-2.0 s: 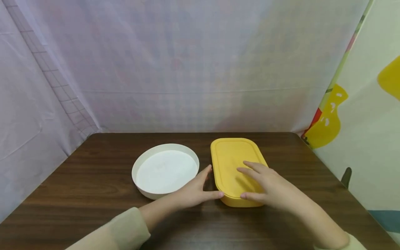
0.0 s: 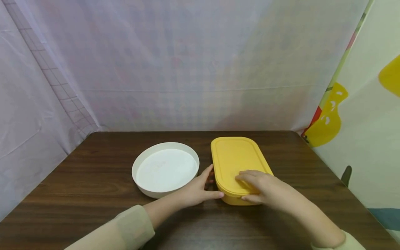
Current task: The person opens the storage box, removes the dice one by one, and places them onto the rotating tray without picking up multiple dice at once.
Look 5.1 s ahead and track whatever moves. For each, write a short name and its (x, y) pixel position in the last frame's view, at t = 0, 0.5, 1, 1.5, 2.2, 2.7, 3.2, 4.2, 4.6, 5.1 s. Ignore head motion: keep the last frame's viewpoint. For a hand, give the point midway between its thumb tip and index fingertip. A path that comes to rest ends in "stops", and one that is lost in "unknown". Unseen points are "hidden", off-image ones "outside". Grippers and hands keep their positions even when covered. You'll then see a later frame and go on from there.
yellow box lid: (241, 165) (240, 161) (241, 156) (244, 152) (253, 141) (260, 139) (270, 140) (286, 141) (286, 144) (285, 145)
right hand: (244, 186) (245, 181) (248, 175) (254, 168) (267, 152) (276, 147) (291, 138) (316, 133) (316, 137) (318, 141)

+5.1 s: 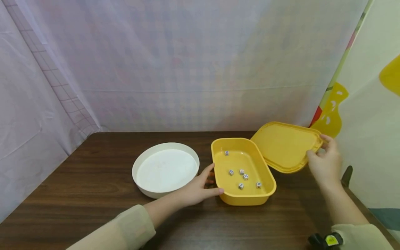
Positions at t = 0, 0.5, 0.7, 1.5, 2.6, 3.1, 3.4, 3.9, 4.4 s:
yellow box lid: (286, 145) (284, 147) (283, 147) (281, 154) (281, 159) stops
right hand: (319, 141) (314, 147) (313, 149) (313, 163) (310, 170) (307, 164) (304, 162) (298, 151) (296, 143)

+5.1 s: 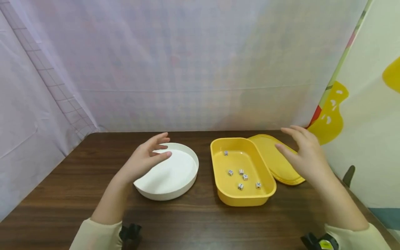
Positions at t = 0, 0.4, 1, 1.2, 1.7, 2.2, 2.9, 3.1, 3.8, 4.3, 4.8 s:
left hand: (177, 142) (160, 135) (145, 136) (143, 138) (140, 146) (141, 155) (141, 164) (142, 166) stops
right hand: (282, 136) (273, 131) (261, 131) (255, 135) (244, 145) (240, 153) (236, 163) (235, 165) (236, 172) (237, 175) (238, 179)

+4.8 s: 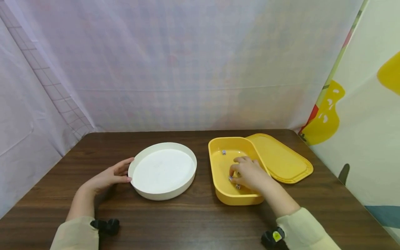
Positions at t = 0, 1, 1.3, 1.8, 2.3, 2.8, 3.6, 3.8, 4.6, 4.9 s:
small white die: (231, 178) (231, 176) (229, 173) (224, 169) (213, 166) (199, 166) (186, 171) (184, 173) stops
right hand: (236, 178) (235, 176) (234, 173) (229, 168) (218, 166) (205, 167) (193, 171) (190, 173) (193, 169) (197, 167)

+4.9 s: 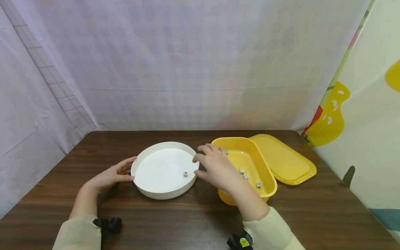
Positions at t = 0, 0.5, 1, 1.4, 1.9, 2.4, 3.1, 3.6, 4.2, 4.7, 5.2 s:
small white die: (241, 186) (241, 186) (241, 186) (241, 186) (241, 186) (240, 185) (238, 180) (232, 177) (226, 174) (219, 171) (208, 170)
right hand: (200, 168) (214, 168) (227, 172) (235, 173) (242, 180) (246, 183) (243, 180) (237, 177) (229, 174) (224, 171) (212, 169)

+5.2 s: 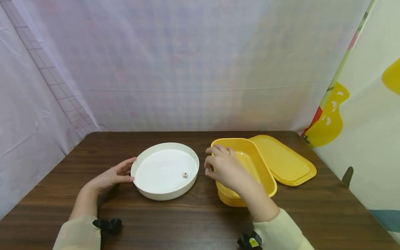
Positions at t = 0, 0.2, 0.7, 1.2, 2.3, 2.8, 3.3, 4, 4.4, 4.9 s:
small white die: (208, 170) (201, 170) (189, 173) (182, 179) (181, 183) stops
right hand: (212, 170) (205, 171) (194, 174) (188, 177) (195, 171) (206, 169) (216, 162) (230, 160) (235, 164) (240, 166)

